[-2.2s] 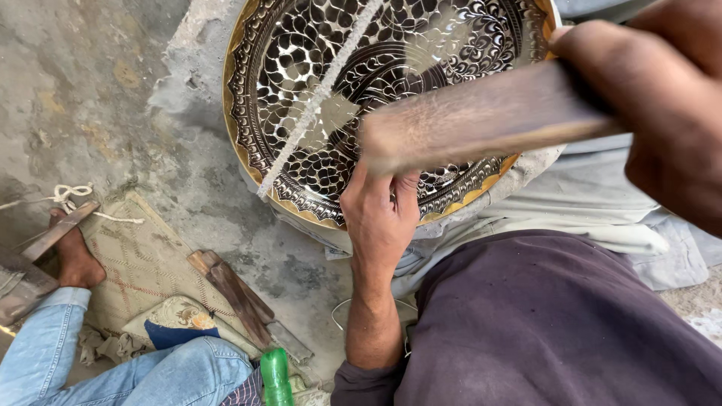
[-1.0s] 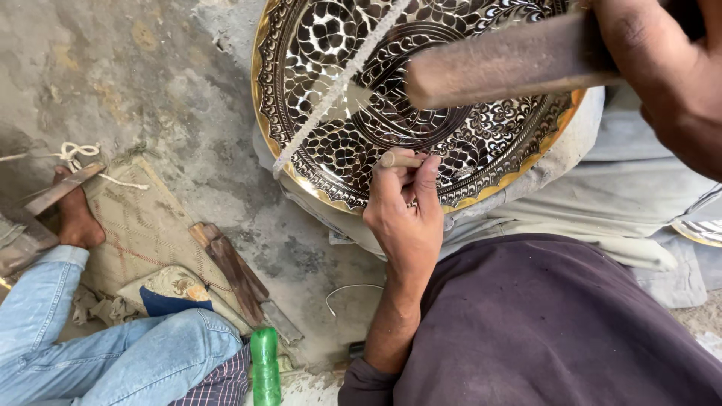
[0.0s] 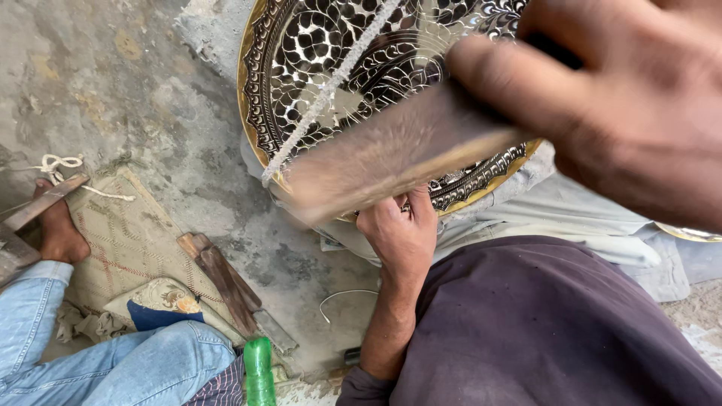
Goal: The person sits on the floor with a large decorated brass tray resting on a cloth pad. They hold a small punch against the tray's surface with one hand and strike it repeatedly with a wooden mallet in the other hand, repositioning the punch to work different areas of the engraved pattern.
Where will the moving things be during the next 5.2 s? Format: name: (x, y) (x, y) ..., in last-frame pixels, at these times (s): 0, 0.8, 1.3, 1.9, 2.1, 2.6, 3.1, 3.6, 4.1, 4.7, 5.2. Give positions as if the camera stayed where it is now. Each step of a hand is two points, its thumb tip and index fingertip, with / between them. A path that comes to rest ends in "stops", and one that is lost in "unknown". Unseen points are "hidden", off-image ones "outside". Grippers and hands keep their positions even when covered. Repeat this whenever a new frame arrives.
wooden mallet stick: (434, 133) (439, 110) (437, 125) (499, 111) (523, 62) (494, 98) (511, 70) (436, 143) (380, 178) (391, 177) (450, 143)
small engraving punch: hidden hidden hidden hidden (399, 151) (393, 171) (387, 190) hidden hidden hidden hidden
left hand: (421, 167)/(407, 168) (424, 167)/(409, 163) (422, 170)/(406, 166) (425, 167)/(411, 160) (424, 155)/(411, 146) (422, 156)/(408, 149) (422, 174)/(395, 178) (425, 177)/(408, 188) (426, 184)/(414, 189) (426, 181)/(416, 189) (426, 188)/(417, 188)
right hand: (534, 116)/(475, 46) (539, 103)/(482, 41) (540, 90)/(479, 39) (584, 96)/(532, 43) (578, 83)/(541, 27) (574, 87)/(531, 28) (561, 82)/(525, 34) (486, 102)/(481, 56) (490, 114)/(464, 68) (488, 112)/(464, 59) (492, 136)/(458, 72)

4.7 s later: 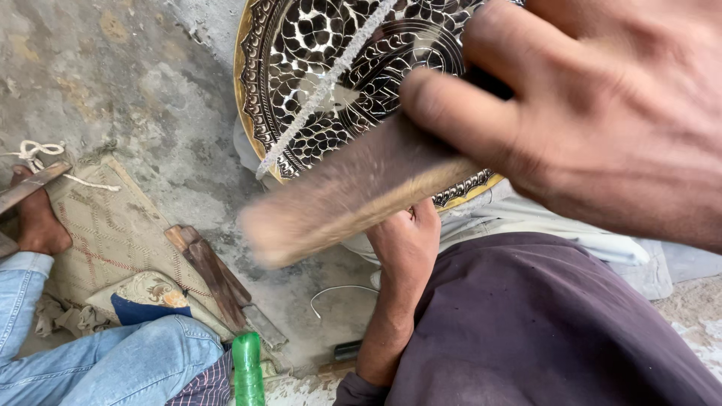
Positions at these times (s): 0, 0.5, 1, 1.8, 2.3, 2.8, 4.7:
wooden mallet stick: (389, 171) (451, 139) (401, 177) (471, 123) (433, 74) (356, 113) outside
small engraving punch: hidden hidden hidden hidden (393, 154) (387, 145) (284, 229)
left hand: (422, 177)/(412, 185) (422, 185)/(412, 184) (422, 183)/(416, 190) (416, 173)/(395, 163) (423, 154)/(402, 149) (424, 142)/(403, 142) (318, 219)/(284, 215)
right hand: (490, 108)/(467, 53) (493, 133)/(461, 66) (503, 150)/(461, 86) (533, 94)/(511, 39) (555, 66)/(500, 8) (478, 95)/(448, 40) outside

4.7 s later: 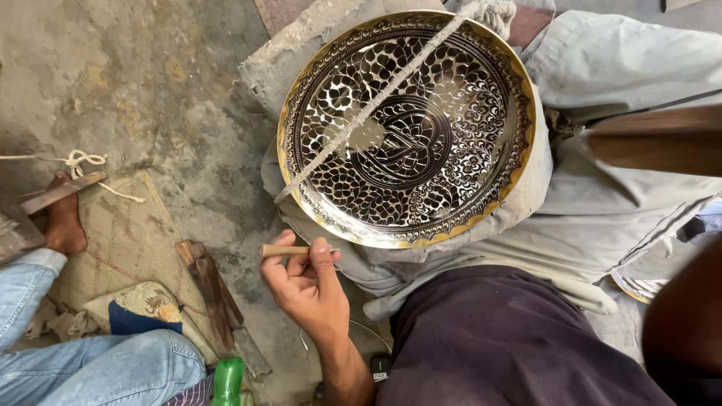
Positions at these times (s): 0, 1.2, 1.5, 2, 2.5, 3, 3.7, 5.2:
wooden mallet stick: (666, 141) (672, 120) (537, 114) (429, 208) (482, 178) (419, 202) (482, 172) (491, 130)
small engraving punch: (289, 250) (412, 189) (405, 200) hidden hidden hidden hidden (420, 187)
left hand: (320, 244)/(291, 238) (437, 190)/(414, 171) (432, 193)/(411, 187) (428, 215)/(421, 211) (431, 217)/(427, 209) (428, 210)/(422, 202) (427, 213)/(425, 227) (443, 192)/(426, 182)
right hand: (663, 110)/(711, 87) (622, 161)/(636, 120) (607, 117)/(570, 72) (537, 185)/(474, 136) (547, 188)/(493, 138) (506, 175)/(459, 126) (527, 167)/(481, 117) (533, 115)/(520, 86)

